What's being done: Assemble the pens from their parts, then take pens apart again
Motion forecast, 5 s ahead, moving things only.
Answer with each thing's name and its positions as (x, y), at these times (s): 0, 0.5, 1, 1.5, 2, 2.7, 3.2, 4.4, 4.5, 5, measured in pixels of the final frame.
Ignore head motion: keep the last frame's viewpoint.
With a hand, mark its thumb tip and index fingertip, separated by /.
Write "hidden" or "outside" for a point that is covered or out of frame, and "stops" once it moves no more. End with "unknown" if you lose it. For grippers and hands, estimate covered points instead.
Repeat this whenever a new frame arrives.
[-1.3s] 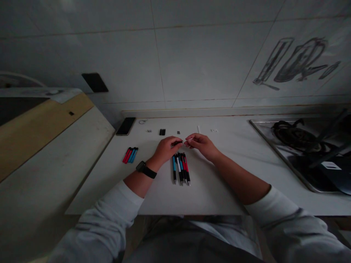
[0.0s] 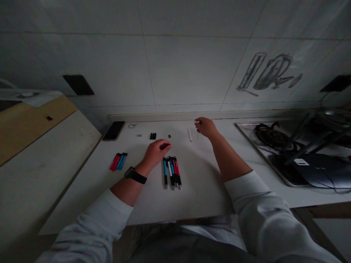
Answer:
white ink refill: (197, 131) (192, 135) (191, 135) stops
black pen grip section: (164, 146) (165, 147) (165, 146) (165, 147) (166, 147) (162, 142) (162, 139) stops
small pen spring: hidden hidden hidden hidden hidden (171, 143) (175, 135) (170, 135) stops
left hand: (171, 147)/(170, 146) (171, 147)/(171, 146) (172, 147)/(172, 147) (172, 148)/(172, 147) (173, 150)/(170, 148) (167, 142)/(168, 142) (163, 139)/(163, 138) stops
right hand: (196, 124)/(195, 123) (192, 130)/(191, 127) (194, 134)/(190, 129) (192, 133)/(189, 129) (169, 146)/(171, 147) (172, 145)/(174, 142) (178, 135)/(175, 135) (174, 136)/(171, 135) (174, 136)/(171, 134) (178, 132)/(174, 129)

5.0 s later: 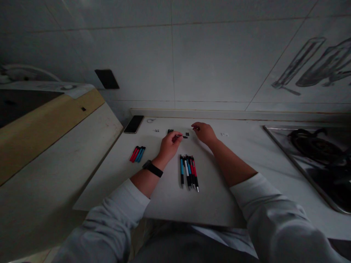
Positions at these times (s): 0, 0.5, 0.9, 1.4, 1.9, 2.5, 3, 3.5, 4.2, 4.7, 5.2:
black pen grip section: (182, 137) (190, 142) (191, 144) (190, 142) (194, 140) (193, 142) (192, 143) (192, 143) (189, 147) (181, 132) (175, 132)
silver pen tip: hidden hidden hidden (186, 142) (182, 140) hidden hidden hidden (161, 131) stops
left hand: (182, 137)/(182, 136) (188, 144)/(190, 141) (188, 142)/(185, 150) (186, 140)/(183, 149) (181, 135)/(179, 144) (159, 128)/(160, 129) (159, 131)/(161, 131) (159, 131)/(161, 130) (188, 153)/(196, 148) (180, 140)/(183, 130) (174, 139)/(176, 131)
right hand: (196, 130)/(192, 127) (193, 144)/(191, 143) (194, 141)/(194, 150) (192, 144)/(192, 146) (195, 143)/(195, 140) (194, 145)/(194, 142) (193, 145)/(193, 143) (193, 145)/(193, 143) (191, 149)/(193, 149) (191, 146)/(189, 144) (190, 148)/(188, 145)

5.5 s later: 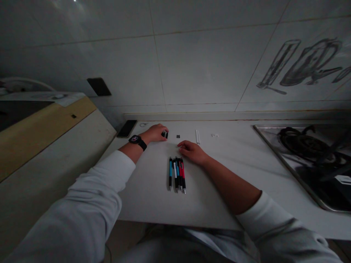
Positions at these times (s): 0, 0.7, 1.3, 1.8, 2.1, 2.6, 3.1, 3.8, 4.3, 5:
red pen barrel: (183, 170) (183, 170) (183, 170) (187, 170) (191, 166) (184, 145) (176, 141) (178, 143) stops
black pen grip section: (184, 184) (184, 184) (184, 184) (188, 181) (192, 178) (175, 152) (185, 143) (187, 144) stops
right hand: (180, 150)/(178, 147) (180, 150)/(178, 148) (181, 155)/(181, 154) (185, 159)/(184, 158) (189, 155)/(187, 153) (189, 141)/(188, 137) (187, 143)/(186, 145) (189, 142)/(189, 149) (188, 145)/(188, 145) (187, 147)/(188, 149)

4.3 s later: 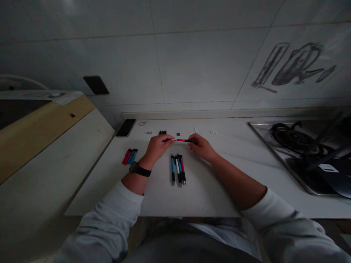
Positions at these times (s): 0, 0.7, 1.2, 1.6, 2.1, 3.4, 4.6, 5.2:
red pen barrel: (179, 140) (179, 142) (179, 142) (179, 142) (177, 138) (176, 145) (136, 157) (136, 156)
left hand: (174, 141)/(175, 139) (175, 142)/(176, 140) (175, 143)/(176, 141) (175, 142)/(176, 141) (172, 138)/(171, 136) (175, 144)/(174, 143) (142, 151)/(142, 150) (148, 141)/(145, 139)
right hand: (188, 142)/(189, 142) (187, 144)/(188, 146) (187, 145)/(187, 146) (187, 146)/(186, 146) (188, 143)/(187, 144) (189, 145)/(188, 149) (189, 145)/(189, 149) (188, 141)/(188, 144)

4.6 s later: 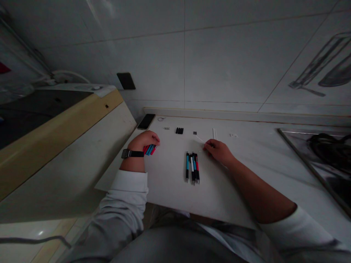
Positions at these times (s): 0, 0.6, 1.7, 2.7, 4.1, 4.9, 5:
black pen grip section: (210, 145) (212, 144) (196, 142) (190, 142) stops
white ink refill: (200, 140) (203, 136) (212, 138) (220, 132) stops
left hand: (159, 145)/(159, 144) (165, 136)/(163, 134) (199, 145)/(200, 142) (195, 143)/(195, 142) stops
right hand: (205, 145)/(205, 149) (205, 141)/(205, 144) (203, 141)/(204, 142) (216, 132)/(214, 132) (217, 142)/(217, 139) (200, 152)/(198, 152) (200, 152)/(199, 152)

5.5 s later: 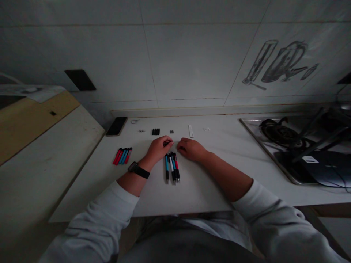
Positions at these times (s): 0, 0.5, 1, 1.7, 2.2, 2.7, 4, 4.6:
small white plastic pen part: (177, 149) (185, 136) (216, 126) (209, 128) stops
small pen spring: hidden hidden hidden hidden (174, 142) (177, 141) (180, 130) (175, 130)
right hand: (179, 150)/(178, 150) (186, 139)/(183, 139) (218, 126)/(216, 125) (213, 129)/(210, 127) (195, 131)/(194, 131) (177, 143)/(179, 143) (182, 131)/(180, 131) (177, 130)/(175, 130)

